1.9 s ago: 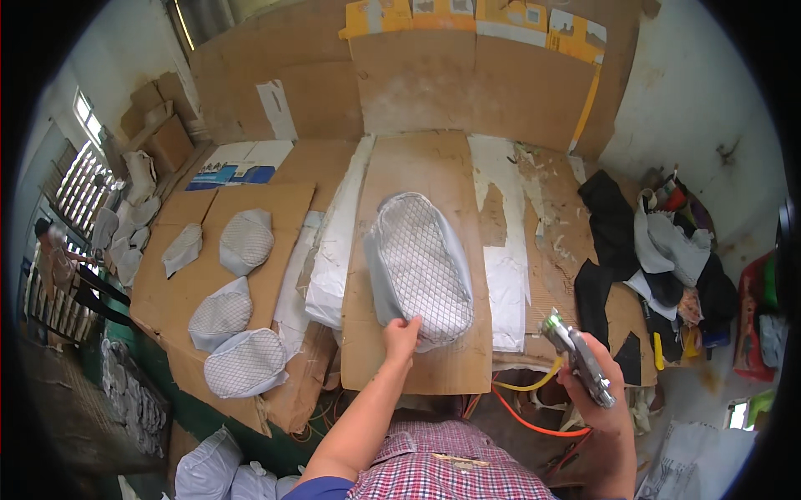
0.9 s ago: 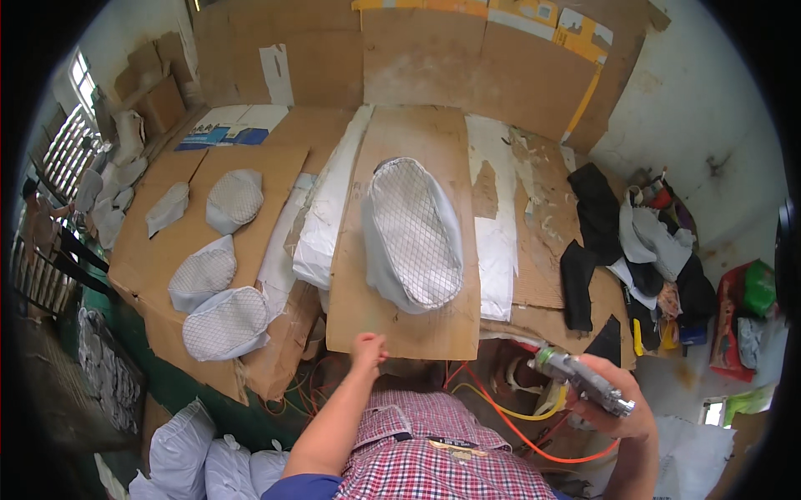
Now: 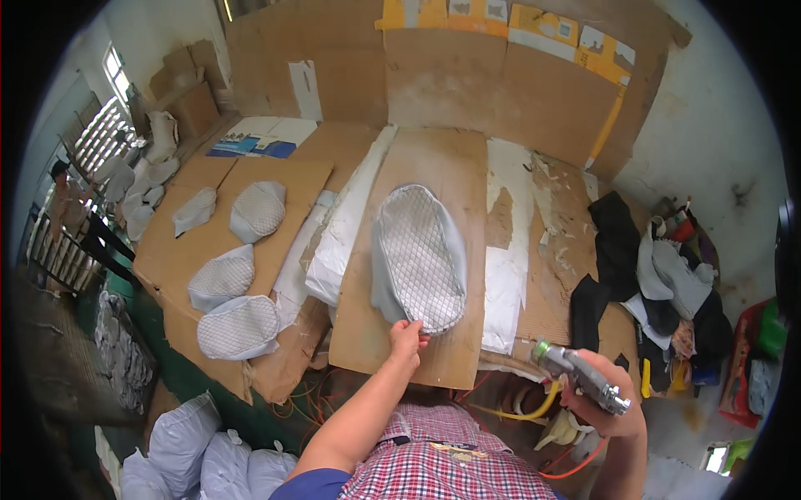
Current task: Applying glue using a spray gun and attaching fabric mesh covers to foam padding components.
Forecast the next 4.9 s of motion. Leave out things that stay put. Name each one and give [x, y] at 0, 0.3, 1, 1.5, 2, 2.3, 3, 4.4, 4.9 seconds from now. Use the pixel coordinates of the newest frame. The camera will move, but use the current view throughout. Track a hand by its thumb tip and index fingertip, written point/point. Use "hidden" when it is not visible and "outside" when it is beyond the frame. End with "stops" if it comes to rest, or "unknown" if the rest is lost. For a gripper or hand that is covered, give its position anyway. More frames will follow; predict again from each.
metal glue spray gun: [581, 375] [605, 361] [523, 316] [507, 344] [545, 345] [507, 299] [504, 312] [541, 318] [565, 383]
grey mesh fabric cover: [419, 259] [419, 258] [296, 223] [181, 227] stops
grey mesh fabric cover: hidden hidden [413, 267] [413, 267] [413, 267] [429, 273] [419, 276] stops
left hand: [420, 320]/[418, 321] [423, 315]/[418, 318] [216, 207]/[228, 193] [226, 263]/[230, 266] [377, 201]/[372, 204] [404, 220]/[404, 219] [390, 277]/[372, 276] [410, 333]/[400, 333] [410, 333]/[404, 329]
right hand: [569, 403]/[570, 364] [595, 379]/[597, 343] [494, 340]/[503, 319] [473, 363]/[492, 314] [531, 357]/[543, 322] [496, 309]/[512, 282] [439, 311]/[445, 311] [532, 335]/[541, 315] [545, 408]/[559, 369]

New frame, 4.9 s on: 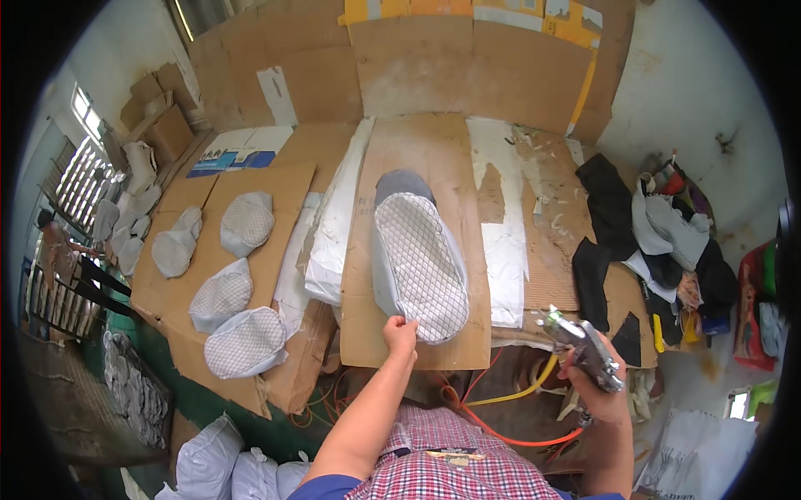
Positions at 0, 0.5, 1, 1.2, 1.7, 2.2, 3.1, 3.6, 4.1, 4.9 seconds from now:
metal glue spray gun: [582, 346] [585, 388] [579, 446] [602, 427] [615, 391] [578, 287] [518, 269] stops
grey mesh fabric cover: [421, 266] [417, 276] [417, 276] [417, 276] [418, 270] [418, 266] [231, 274] [176, 289] stops
grey mesh fabric cover: hidden hidden hidden hidden hidden hidden [423, 288] [381, 262] [410, 242] [427, 251]
left hand: [416, 322]/[409, 319] [388, 338]/[383, 339] [312, 396]/[311, 394] [325, 385]/[324, 383] [432, 339]/[428, 339] [419, 324]/[419, 327] [149, 271]/[154, 260] [250, 266]/[259, 265] [393, 244]/[386, 240] [403, 213]/[398, 208]
right hand: [567, 375]/[575, 333] [571, 410]/[580, 372] [572, 461]/[578, 429] [586, 451]/[596, 417] [603, 413]/[608, 377] [568, 304]/[572, 274] [502, 299]/[498, 269] [475, 297]/[479, 265] [459, 276]/[459, 248] [514, 314]/[521, 284]

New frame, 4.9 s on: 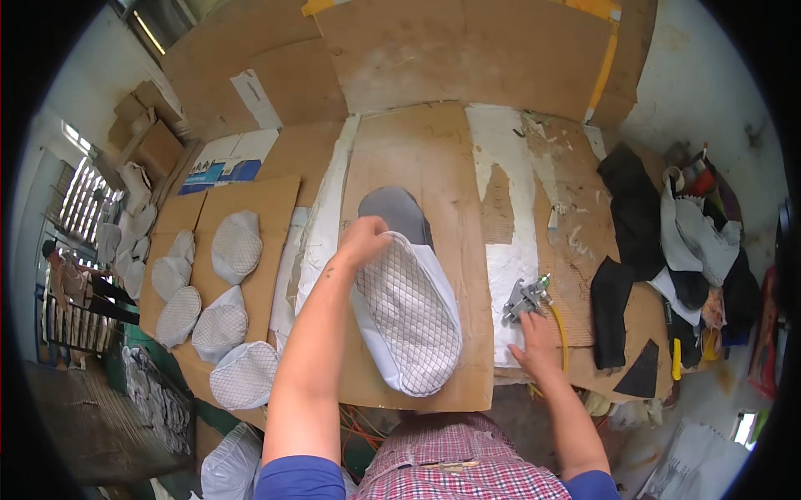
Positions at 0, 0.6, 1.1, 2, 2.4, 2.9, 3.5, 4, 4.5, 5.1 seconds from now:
metal glue spray gun: [527, 300] [565, 351] [551, 469] outside outside outside [611, 447] [608, 416] [510, 381] [518, 272]
grey mesh fabric cover: [407, 312] [409, 319] [396, 323] [380, 340] [380, 340] [380, 340] [398, 305] [399, 297] [352, 278] [193, 199]
left hand: [388, 241]/[384, 233] [411, 368]/[408, 375] [419, 354]/[414, 352] [371, 398]/[373, 398] [325, 426]/[328, 426] [401, 369]/[402, 369] [425, 357]/[426, 356] [420, 365]/[419, 362] [213, 312]/[223, 294] [212, 272]/[220, 270]
right hand: [519, 346]/[527, 316] [558, 371]/[563, 348] [544, 478]/[558, 436] outside/[564, 471] outside/[562, 492] outside/[572, 488] [600, 464]/[615, 409] [599, 434]/[603, 379] [504, 398]/[515, 354] [524, 297]/[541, 258]

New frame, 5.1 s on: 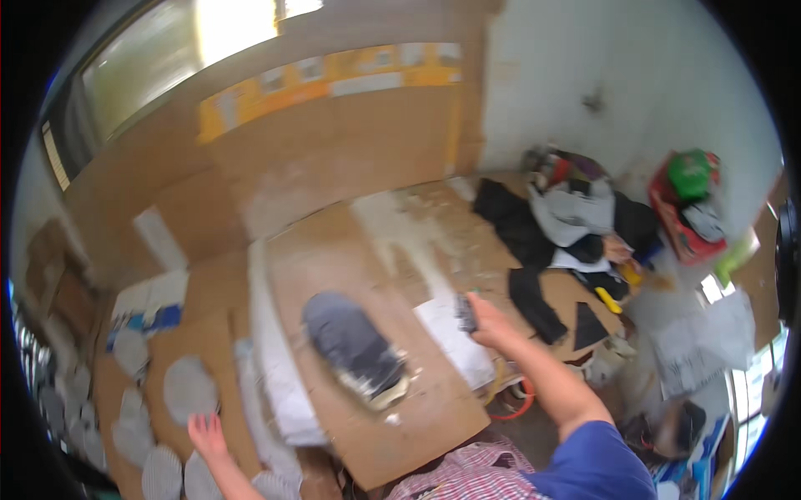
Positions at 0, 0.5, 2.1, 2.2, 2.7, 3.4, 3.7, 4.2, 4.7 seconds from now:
metal glue spray gun: [466, 314] [476, 299] stops
grey mesh fabric cover: hidden hidden hidden hidden [582, 187] [392, 370] [406, 364] [377, 368] [391, 358]
stack of grey and black covers: [572, 212] [572, 212] [543, 271] [545, 269] [549, 259] stops
left hand: [192, 410]/[197, 406] [283, 388]/[287, 389] [508, 291]/[500, 287] [512, 284]/[505, 281] [503, 270]/[493, 277] [369, 370]/[334, 372] [352, 341]/[327, 345] [336, 348]/[318, 349] [370, 321]/[351, 308]
right hand: [478, 330]/[478, 296] [569, 236]/[576, 219] [559, 239]/[555, 238] [554, 245]/[550, 242] [620, 157]/[605, 153] [450, 384]/[448, 375] [428, 395]/[443, 357] [410, 404]/[424, 357] [391, 412]/[382, 384]

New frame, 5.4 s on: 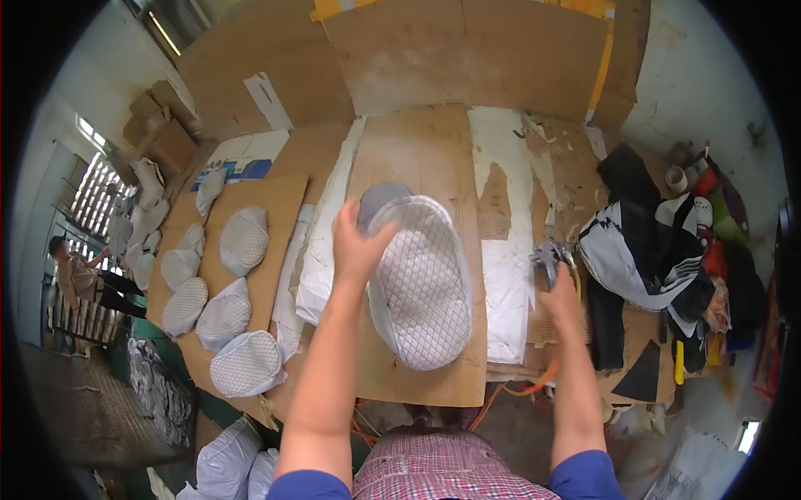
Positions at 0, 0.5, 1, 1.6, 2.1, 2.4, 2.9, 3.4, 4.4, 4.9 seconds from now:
metal glue spray gun: [551, 260] [573, 437] outside outside outside outside [596, 499] [630, 453] [530, 295] hidden
grey mesh fabric cover: [421, 282] [413, 294] [406, 298] [406, 298] [406, 298] [406, 298] [411, 295] [412, 299] [369, 294] [201, 284]
grey mesh fabric cover: hidden hidden hidden hidden hidden hidden hidden hidden [457, 319] [416, 295]
left hand: [396, 235]/[362, 207] [371, 263]/[361, 253] [311, 347]/[305, 337] [304, 389]/[304, 385] [313, 387]/[313, 383] [342, 382]/[339, 375] [420, 355]/[416, 356] [414, 363]/[413, 364] [357, 342]/[362, 344] [201, 259]/[195, 265]
right hand: [549, 293]/[563, 264] [560, 449]/[575, 415] outside/[566, 465] outside outside outside outside/[601, 471] [617, 462]/[626, 424] [504, 271]/[485, 263] [433, 294]/[426, 286]

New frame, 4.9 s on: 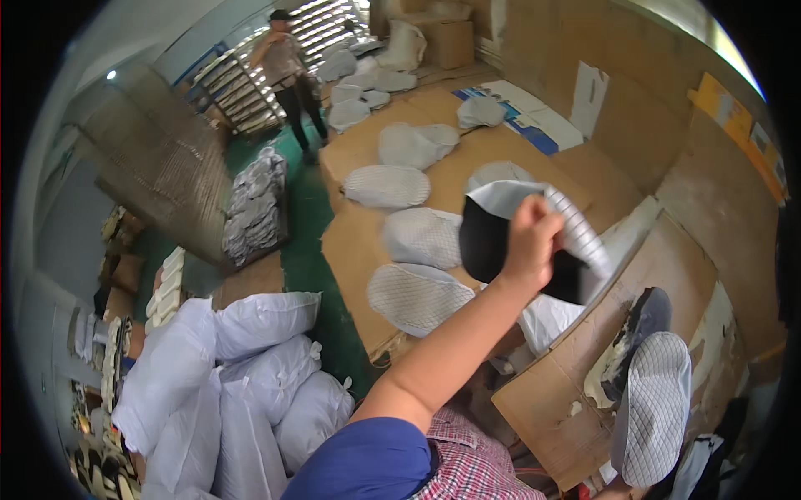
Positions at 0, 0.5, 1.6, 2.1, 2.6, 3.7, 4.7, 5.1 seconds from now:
metal glue spray gun: hidden hidden [646, 434] [645, 440] outside hidden outside hidden
grey mesh fabric cover: [532, 241] [486, 271] [520, 249] stops
grey mesh fabric cover: [652, 407] [644, 407] [619, 386] [625, 408] [624, 419] [624, 419] [624, 419] [629, 425]
left hand: [558, 225]/[546, 221] [494, 288]/[495, 276] [610, 376]/[609, 331] [624, 348]/[621, 330] [488, 367]/[484, 358] [484, 399]/[482, 395] [532, 424]/[534, 413] [563, 430]/[557, 429]
right hand: [631, 401]/[625, 387] outside [646, 434]/[646, 431] [635, 458]/[659, 441] outside outside outside unknown

